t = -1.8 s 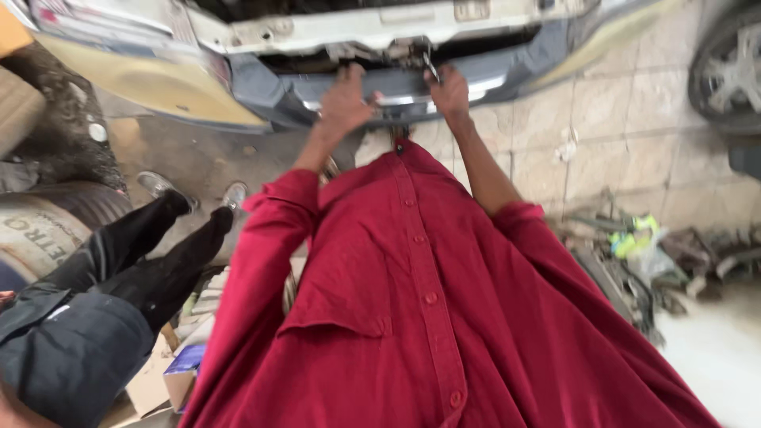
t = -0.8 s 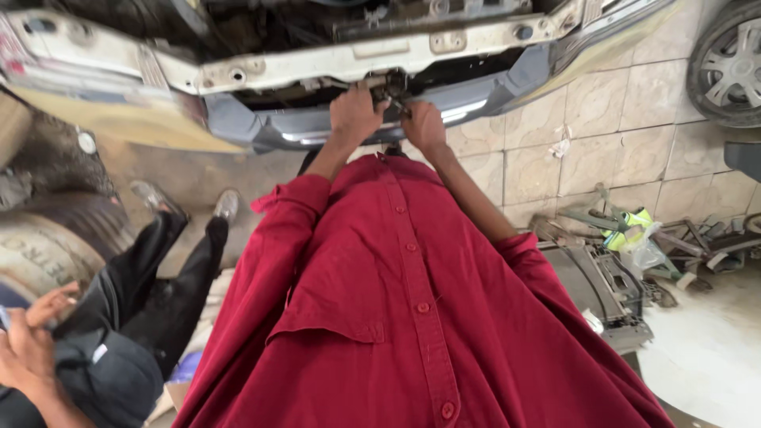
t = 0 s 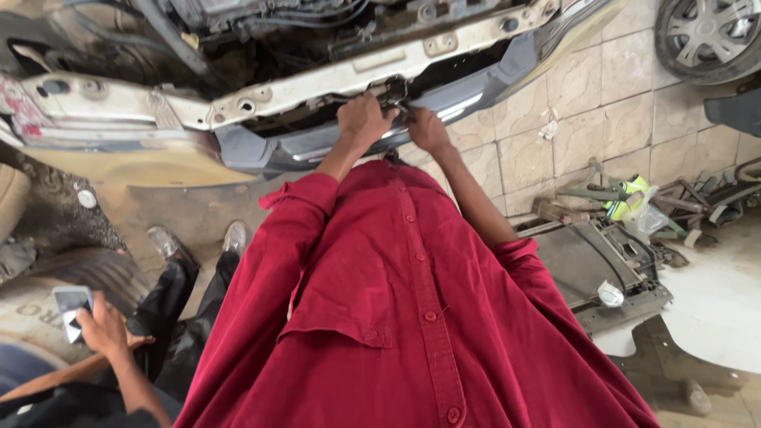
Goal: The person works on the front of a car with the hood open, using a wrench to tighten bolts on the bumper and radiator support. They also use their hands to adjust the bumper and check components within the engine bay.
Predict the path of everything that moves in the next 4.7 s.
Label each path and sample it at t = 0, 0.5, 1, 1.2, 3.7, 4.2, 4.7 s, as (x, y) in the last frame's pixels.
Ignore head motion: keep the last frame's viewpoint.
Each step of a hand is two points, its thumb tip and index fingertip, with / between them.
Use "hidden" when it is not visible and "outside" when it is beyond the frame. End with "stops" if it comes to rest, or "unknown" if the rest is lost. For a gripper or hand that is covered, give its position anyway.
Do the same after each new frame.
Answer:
small silver wrench: (404, 109) (470, 65) (389, 40) (391, 39) (393, 47) (396, 48) (404, 42)
left hand: (396, 113)/(371, 103) (348, 64)/(348, 62) (371, 37)/(363, 26) (374, 50)/(361, 35) unknown
right hand: (403, 115)/(405, 107) (465, 67)/(459, 71) (389, 37)/(393, 29) (393, 39)/(396, 30) (395, 50)/(401, 51) (398, 49)/(404, 52) (405, 44)/(411, 49)

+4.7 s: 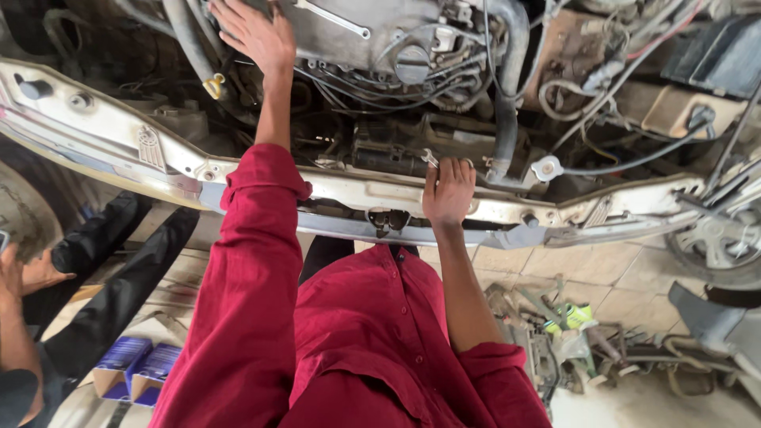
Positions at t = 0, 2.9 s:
small silver wrench: (434, 162) (457, 143)
right hand: (433, 164)/(437, 171) (451, 146)/(456, 147)

